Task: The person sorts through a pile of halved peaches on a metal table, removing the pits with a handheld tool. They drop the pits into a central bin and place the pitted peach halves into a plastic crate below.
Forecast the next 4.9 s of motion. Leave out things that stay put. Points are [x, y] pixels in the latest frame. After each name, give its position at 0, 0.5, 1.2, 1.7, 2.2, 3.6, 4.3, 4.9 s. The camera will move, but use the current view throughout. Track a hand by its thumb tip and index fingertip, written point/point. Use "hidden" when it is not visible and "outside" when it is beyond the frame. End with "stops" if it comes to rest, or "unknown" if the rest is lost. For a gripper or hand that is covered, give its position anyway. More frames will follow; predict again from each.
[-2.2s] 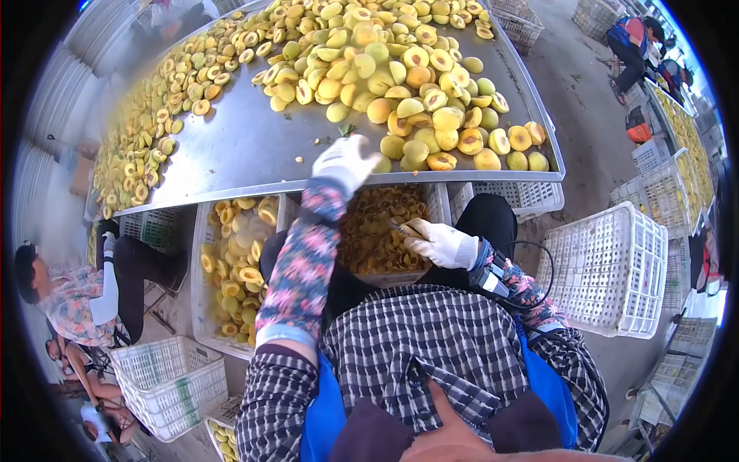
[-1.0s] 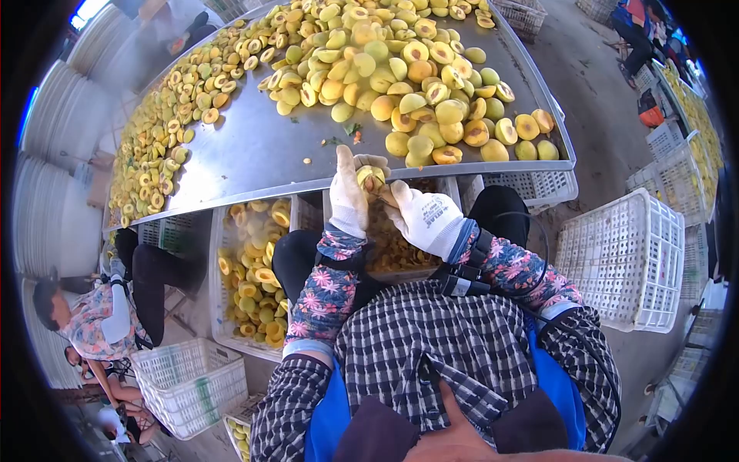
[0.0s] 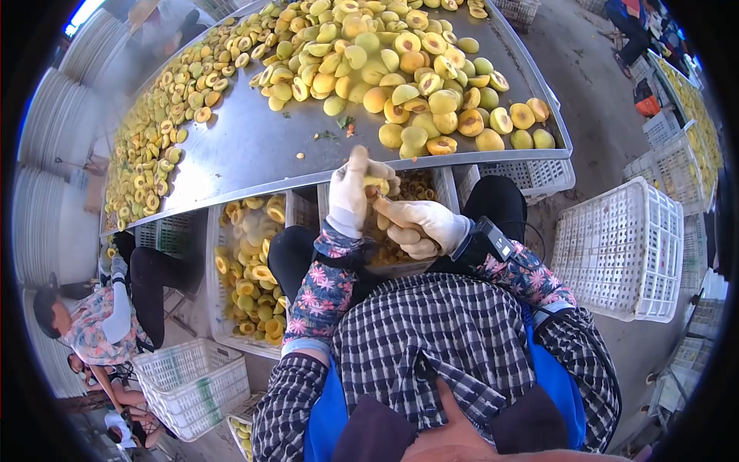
metal pitting tool: [376, 199] [414, 220] [409, 203] [379, 166] [377, 177] [411, 228] [396, 167] [393, 187]
yellow-green peach half: [390, 135] [390, 135] [355, 127] [365, 155] [364, 164] hidden hidden hidden
yellow-green peach half: [413, 137] [413, 137] [413, 137] [413, 137] [413, 137] [417, 135] [382, 154] [390, 173]
left hand: [355, 148]/[380, 175] [332, 153]/[323, 131] [342, 117]/[352, 113] [344, 145]/[363, 130] [333, 146]/[367, 142] [423, 139]/[410, 115] [362, 136]/[385, 133] [372, 136]/[391, 167]
right hand: [391, 198]/[387, 228] [426, 236]/[424, 217] [420, 220]/[412, 193] [383, 188]/[392, 170] [382, 198]/[385, 183] [425, 245]/[414, 221] [398, 187]/[409, 170] [398, 199]/[396, 210]

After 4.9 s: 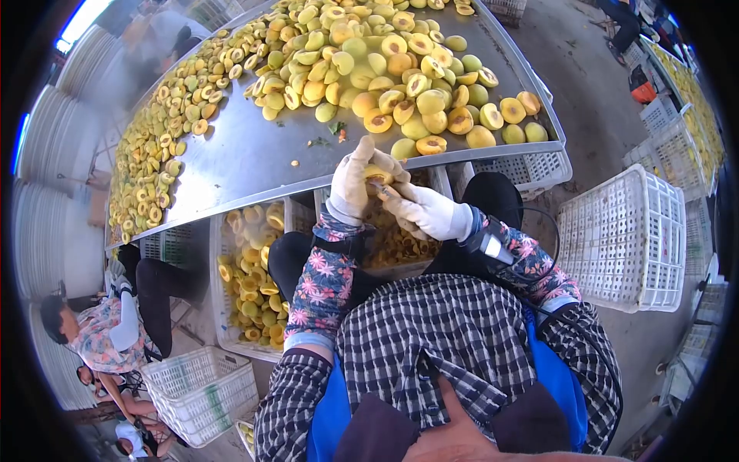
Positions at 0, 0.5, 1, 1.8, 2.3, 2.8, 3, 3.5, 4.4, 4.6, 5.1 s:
metal pitting tool: [382, 189] [408, 235] [407, 230] [378, 168] [384, 184] [382, 191] [378, 192] [410, 233] [414, 225] [389, 185] [374, 183]
orange-yellow peach half: [378, 121] [378, 121] [380, 121] [356, 156] [369, 171] [377, 176] [385, 176] hidden hidden hidden hidden
yellow-green peach half: [404, 149] [404, 149] [404, 149] [404, 149] [404, 149] [404, 149] [404, 149] [404, 149] [374, 130] [353, 157] [358, 177]
left hand: [359, 140]/[379, 170] [267, 189]/[258, 193] [384, 117]/[362, 118] [329, 145]/[356, 132] [352, 148]/[374, 150] [350, 151]/[370, 158] [348, 146]/[376, 158] [259, 198]/[259, 192] [378, 117]/[378, 120] [329, 139]/[360, 132] [332, 155]/[367, 152]
right hand: [387, 201]/[388, 212] [421, 250]/[415, 236] [423, 245]/[414, 221] [381, 186]/[387, 166] [386, 204]/[388, 182] [379, 201]/[383, 197] [390, 193]/[388, 219] [418, 244]/[413, 233] [414, 237]/[409, 226] [404, 206]/[400, 194] [379, 202]/[385, 184]

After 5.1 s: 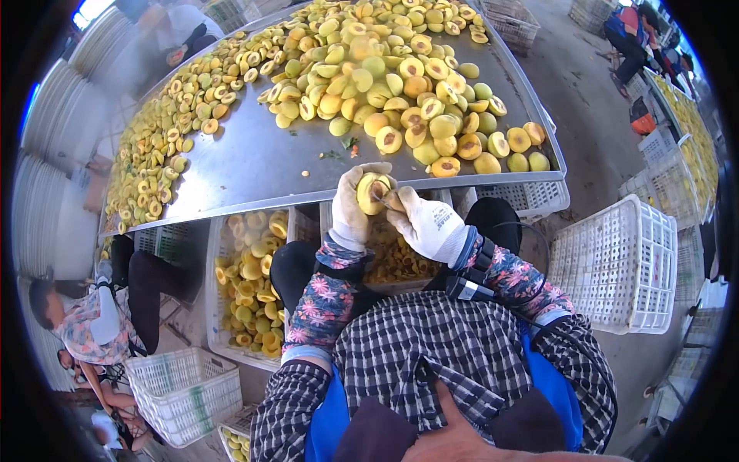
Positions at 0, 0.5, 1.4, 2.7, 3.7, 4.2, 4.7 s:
metal pitting tool: [389, 199] [395, 198] [393, 208] [383, 220] [403, 221] [412, 223] [420, 218]
yellow-green peach half: [374, 192] [380, 191] [382, 195] [383, 209] [350, 211] hidden hidden
left hand: [352, 168]/[384, 169] [360, 168]/[390, 168] [357, 167]/[387, 180] [374, 178]/[387, 194] [325, 187]/[346, 189] [348, 155]/[332, 135] [387, 152]/[373, 137]
right hand: [393, 217]/[400, 201] [400, 215]/[405, 202] [397, 222]/[399, 208] [391, 224]/[391, 247] [415, 232]/[410, 244] [423, 237]/[422, 242] [427, 234]/[424, 237]

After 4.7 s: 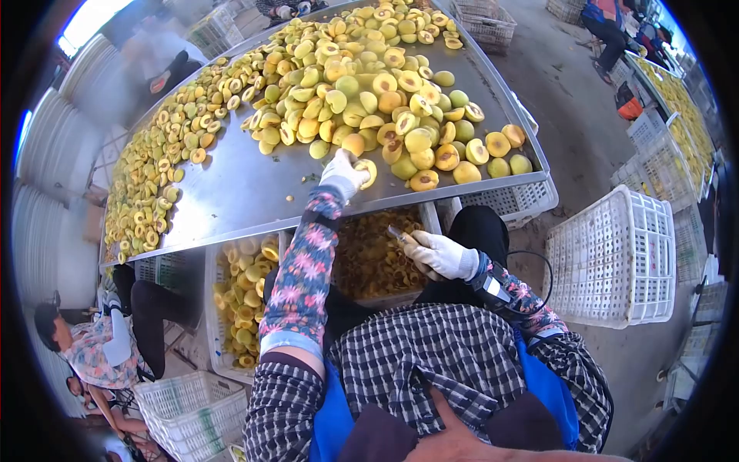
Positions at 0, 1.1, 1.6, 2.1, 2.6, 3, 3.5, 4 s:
metal pitting tool: [398, 234] [369, 221] [371, 223] [370, 220] [364, 222] [361, 230] [388, 268] [395, 270]
yellow peach half: [364, 173] [352, 210] [354, 212] [348, 212] [344, 211] [357, 220] hidden hidden
left hand: [365, 171]/[350, 157] [329, 189]/[352, 193] [330, 189]/[351, 193] [319, 193]/[344, 192] [325, 188]/[350, 190] [343, 192]/[362, 203] [252, 235]/[248, 234] [421, 179]/[441, 168]
right hand: [406, 250]/[405, 253] [374, 238]/[378, 221] [375, 241]/[379, 222] [372, 238]/[379, 223] [366, 234]/[366, 229] [370, 236]/[369, 251] [397, 278]/[397, 280] [407, 280]/[398, 261]

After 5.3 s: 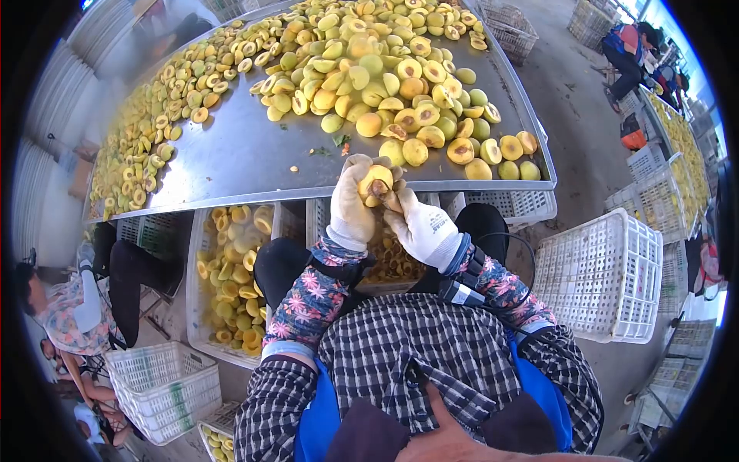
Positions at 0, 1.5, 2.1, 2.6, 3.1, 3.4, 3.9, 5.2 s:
metal pitting tool: [388, 198] [385, 227] [402, 243] [402, 240] [414, 204] [404, 216] [415, 212] [410, 230]
orange-yellow peach half: [395, 132] [395, 132] [395, 132] [398, 129] [376, 198] [378, 216] [365, 218] [346, 201]
left hand: [358, 164]/[372, 163] [350, 173]/[354, 176] [376, 143]/[377, 128] [398, 131]/[383, 121] [364, 200]/[370, 175] [371, 217]/[372, 188] [349, 219]/[358, 199] [341, 210]/[333, 196]
right hand: [393, 215]/[397, 193] [401, 226]/[393, 251] [408, 259]/[409, 250] [407, 257]/[407, 251] [416, 223]/[418, 198] [412, 231]/[415, 210] [422, 230]/[427, 214] [411, 236]/[414, 226]

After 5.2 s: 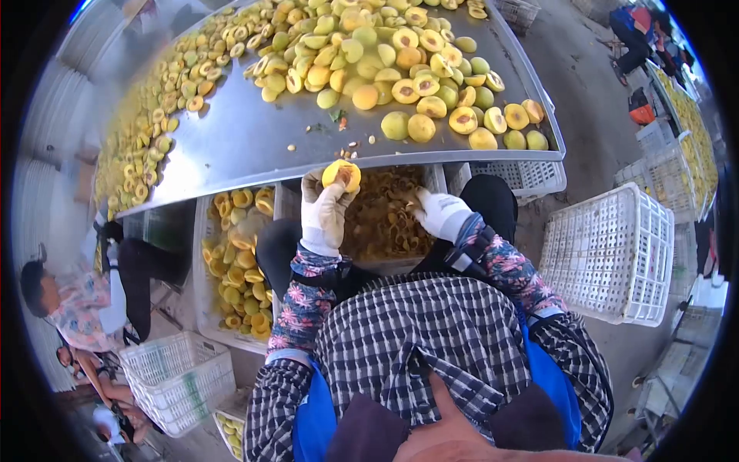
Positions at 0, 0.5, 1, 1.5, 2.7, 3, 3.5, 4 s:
metal pitting tool: [413, 204] [383, 187] [380, 196] [381, 208] [398, 211] [407, 213] [396, 171] [377, 178]
orange-yellow peach half: [342, 177] [366, 175] [365, 182] [375, 192] hidden hidden hidden hidden
yellow-green peach half: [395, 126] [395, 126] [395, 126] [395, 126] [395, 126] [401, 124] [356, 148] [367, 167]
left hand: [338, 186]/[329, 172] [365, 185]/[358, 167] [339, 171]/[360, 162] [365, 172]/[377, 170] [282, 169]/[254, 145] [404, 142]/[401, 108] [330, 127]/[362, 120] [333, 140]/[363, 139]
right hand: [414, 211]/[417, 200] [389, 204]/[392, 189] [387, 213]/[392, 202] [384, 222]/[380, 208] [407, 227]/[411, 226] [410, 227]/[410, 218] [406, 194]/[406, 188] [382, 196]/[390, 177]

